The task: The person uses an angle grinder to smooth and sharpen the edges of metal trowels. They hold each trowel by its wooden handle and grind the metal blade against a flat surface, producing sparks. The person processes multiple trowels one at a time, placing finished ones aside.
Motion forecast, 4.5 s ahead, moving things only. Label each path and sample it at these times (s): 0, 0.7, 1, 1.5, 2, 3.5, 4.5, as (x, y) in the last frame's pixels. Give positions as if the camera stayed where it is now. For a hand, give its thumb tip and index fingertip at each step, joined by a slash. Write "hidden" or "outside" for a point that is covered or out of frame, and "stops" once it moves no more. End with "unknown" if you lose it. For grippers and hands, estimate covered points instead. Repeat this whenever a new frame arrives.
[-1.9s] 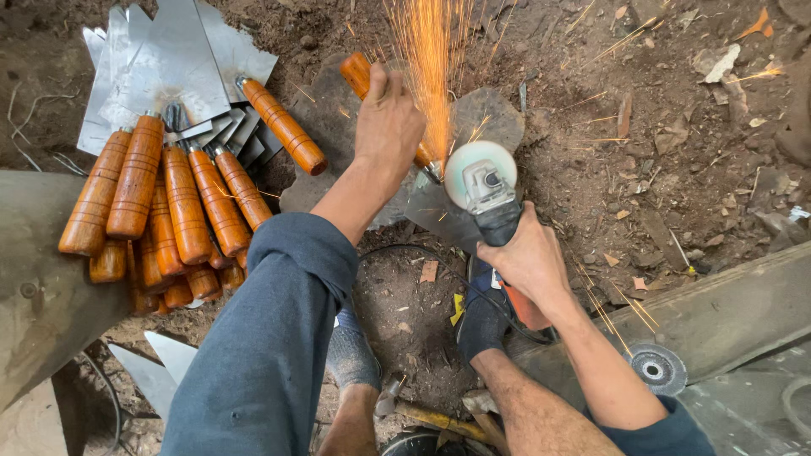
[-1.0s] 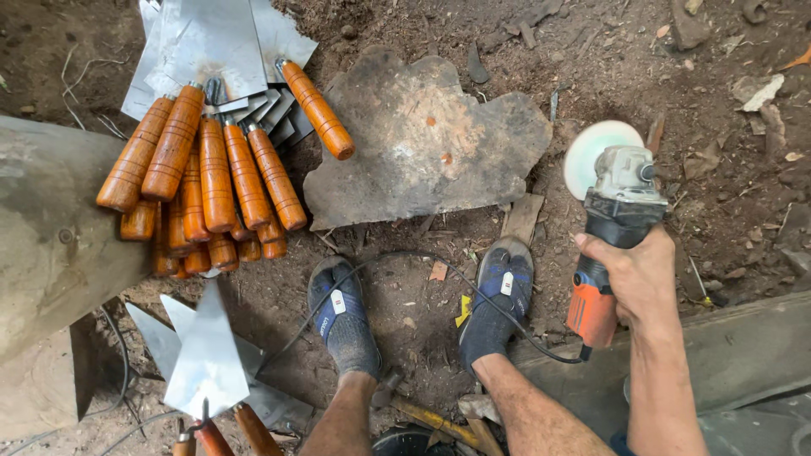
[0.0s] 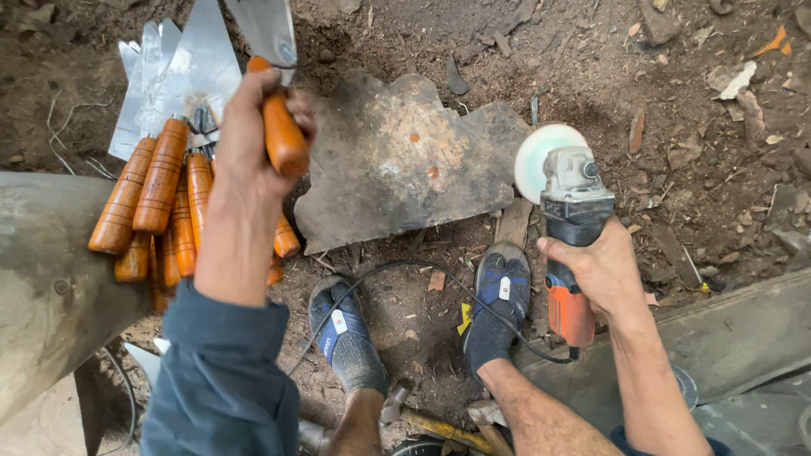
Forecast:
angle grinder: (570, 228) (519, 248) (507, 250) (502, 231) (505, 235) (504, 210) (508, 225)
wooden-handled pointed trowel: (276, 66) (451, 197) stops
left hand: (274, 79)/(279, 80) (477, 266)/(467, 261) (477, 267)/(470, 262) (479, 264)/(470, 260) (476, 267)/(469, 264) (469, 271)/(462, 265) (477, 264)/(469, 258)
right hand: (542, 244)/(555, 227) (503, 274)/(537, 247) (494, 274)/(525, 248) (490, 254)/(526, 228) (494, 258)/(528, 233) (495, 235)/(529, 199) (495, 251)/(526, 225)

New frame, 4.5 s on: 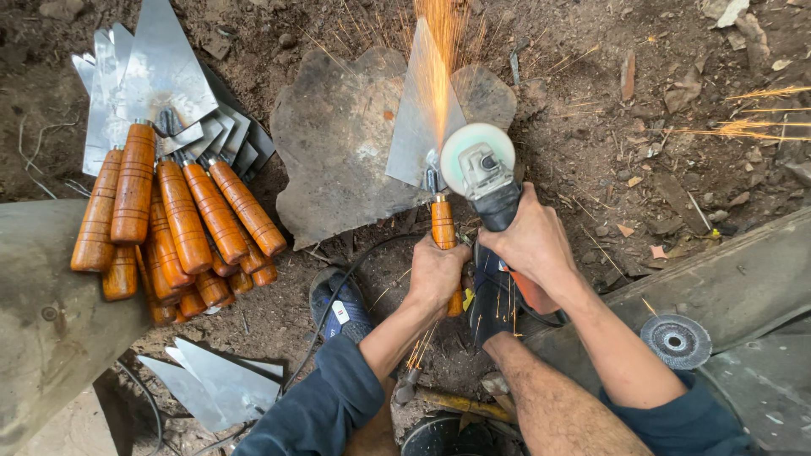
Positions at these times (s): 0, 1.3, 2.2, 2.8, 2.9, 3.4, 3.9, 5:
angle grinder: (495, 205) (500, 220) (513, 212) (509, 216) (508, 216) (509, 215) (505, 205) (501, 186)
left hand: (469, 249)/(459, 243) (471, 243)/(461, 238) (399, 127)/(393, 112) (401, 119)/(396, 112) (405, 114)/(401, 101) (405, 119)/(403, 107) (404, 119)/(403, 110) (408, 118)/(404, 104)
right hand: (484, 234)/(515, 202) (488, 243)/(521, 209) (497, 239)/(531, 204) (496, 240)/(528, 207) (495, 241)/(528, 208) (497, 242)/(531, 205) (495, 234)/(530, 188) (489, 217)/(530, 176)

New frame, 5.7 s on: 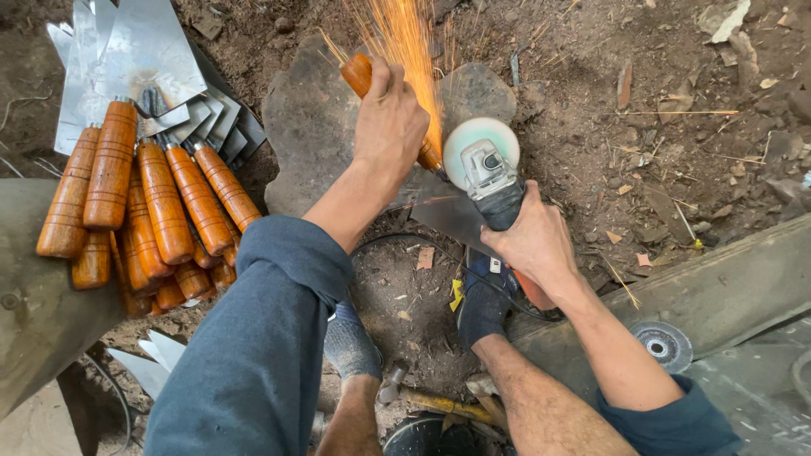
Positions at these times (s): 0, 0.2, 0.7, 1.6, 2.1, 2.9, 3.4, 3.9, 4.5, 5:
angle grinder: (498, 204) (499, 203) (498, 201) (502, 210) (502, 202) (592, 190) (549, 207) (531, 216) (539, 224) (496, 242)
wooden-handled pointed trowel: (444, 175) (443, 175) (443, 175) (446, 170) (445, 171) (359, 288) (188, 439) (203, 426) (221, 411) (221, 411)
wooden-handled pointed trowel: (134, 98) (134, 98) (134, 98) (134, 98) (134, 98) (134, 98) (134, 98) (132, 114) (337, 124) (427, 190)
left hand: (393, 126)/(391, 115) (397, 124)/(394, 112) (393, 129)/(391, 116) (386, 135)/(380, 125) (386, 128)/(381, 97) (309, 339)/(297, 313) (266, 436)/(250, 432) (122, 190)/(58, 172) (346, 234)/(333, 225) (465, 270)/(453, 263)
right hand: (486, 230)/(526, 192) (487, 230)/(530, 188) (485, 227)/(528, 187) (489, 235)/(529, 201) (488, 230)/(528, 198) (559, 210)/(579, 192) (521, 224)/(534, 214) (505, 237)/(515, 215) (511, 246)/(521, 226) (480, 266)/(514, 233)

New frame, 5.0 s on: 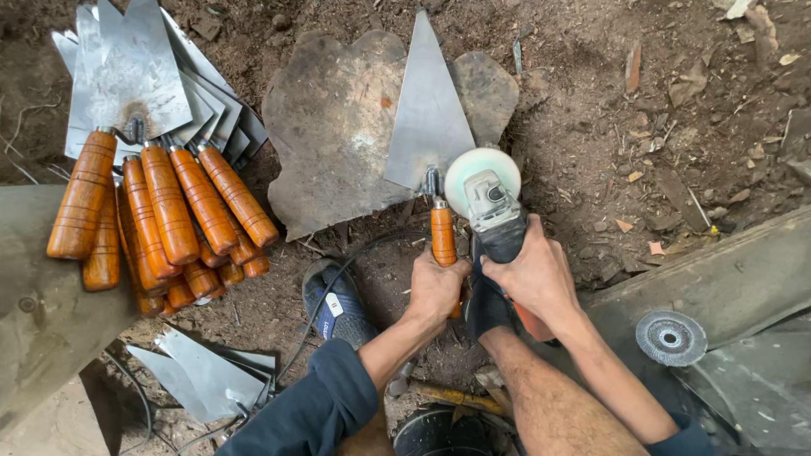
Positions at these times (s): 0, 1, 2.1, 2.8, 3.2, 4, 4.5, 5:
angle grinder: (501, 234) (492, 238) (492, 193) (494, 188) (495, 198) (501, 214) stops
right hand: (485, 259)/(519, 224) (481, 261)/(513, 228) (484, 223)/(519, 184) (483, 219)/(520, 180) (483, 226)/(518, 194) (488, 241)/(523, 203) (487, 242)/(520, 212) (488, 248)/(522, 219)

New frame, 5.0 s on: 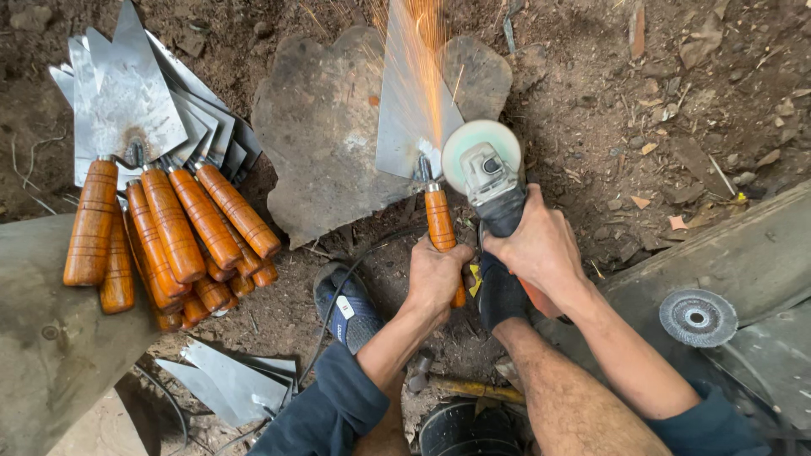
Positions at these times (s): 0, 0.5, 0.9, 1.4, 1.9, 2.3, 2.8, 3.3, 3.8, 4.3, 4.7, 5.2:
angle grinder: (499, 209) (534, 197) (508, 202) (494, 197) (493, 189) (486, 179) (477, 168) (482, 164) (481, 177) (485, 179) stops
wooden-handled pointed trowel: (426, 168) (424, 174) (428, 154) (432, 150) (435, 153) (432, 155) (432, 156) (433, 155) (433, 153) (432, 147) stops
left hand: (470, 250)/(460, 246) (375, 238)/(362, 220) (370, 105)/(360, 91) (370, 98)/(371, 91) (371, 99)/(374, 93) (375, 98)/(377, 91) (379, 99)/(381, 89) (375, 105)/(375, 92) (374, 107)/(374, 87) (368, 102)/(366, 91) (360, 106)/(358, 91) (355, 114)/(355, 102)
right hand: (488, 239)/(521, 206) (511, 224)/(548, 185) (492, 231)/(526, 195) (482, 226)/(512, 189) (482, 220)/(515, 182) (474, 210)/(514, 166) (467, 199)/(505, 154) (468, 196)/(509, 150) (471, 204)/(512, 158) (474, 205)/(519, 159) (477, 205)/(519, 163) (477, 210)/(516, 171)

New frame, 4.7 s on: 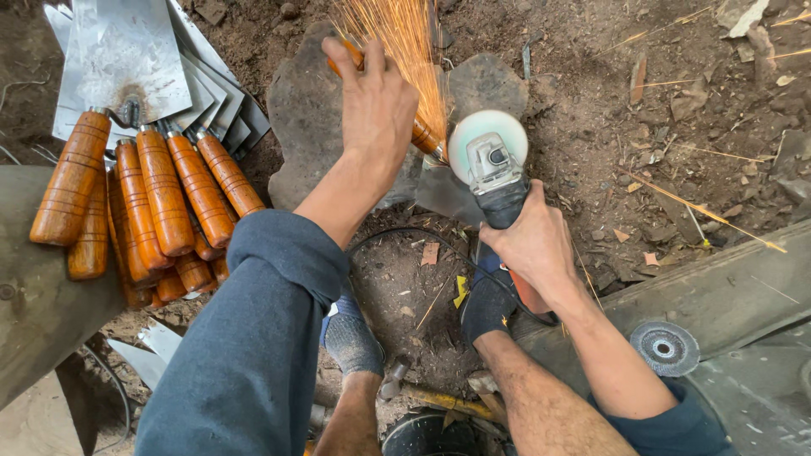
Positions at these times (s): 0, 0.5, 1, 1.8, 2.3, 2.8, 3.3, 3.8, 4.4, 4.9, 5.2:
angle grinder: (502, 200) (500, 205) (497, 198) (509, 175) (557, 185) (513, 192) (518, 204) (536, 211) (488, 234) (490, 216) (491, 233)
wooden-handled pointed trowel: (442, 158) (443, 159) (442, 163) (447, 163) (263, 371) (222, 399) (231, 396) stops
wooden-handled pointed trowel: (117, 111) (117, 111) (117, 111) (117, 111) (117, 111) (117, 111) (96, 108) (436, 172) stops
left hand: (383, 111)/(382, 96) (376, 119)/(377, 107) (383, 116)/(381, 103) (391, 137)/(393, 111) (251, 446)/(228, 442) (260, 394)/(245, 375) (84, 142)/(17, 139) (455, 256)/(427, 230) (464, 256)/(455, 238) stops
right hand: (486, 224)/(531, 189) (486, 229)/(527, 196) (484, 220)/(527, 185) (489, 206)/(523, 172) (529, 203)/(539, 187) (487, 214)/(495, 197) (495, 228)/(499, 214) (509, 239)/(529, 213) (478, 258)/(510, 228) (480, 248)/(524, 204) (480, 258)/(522, 218)

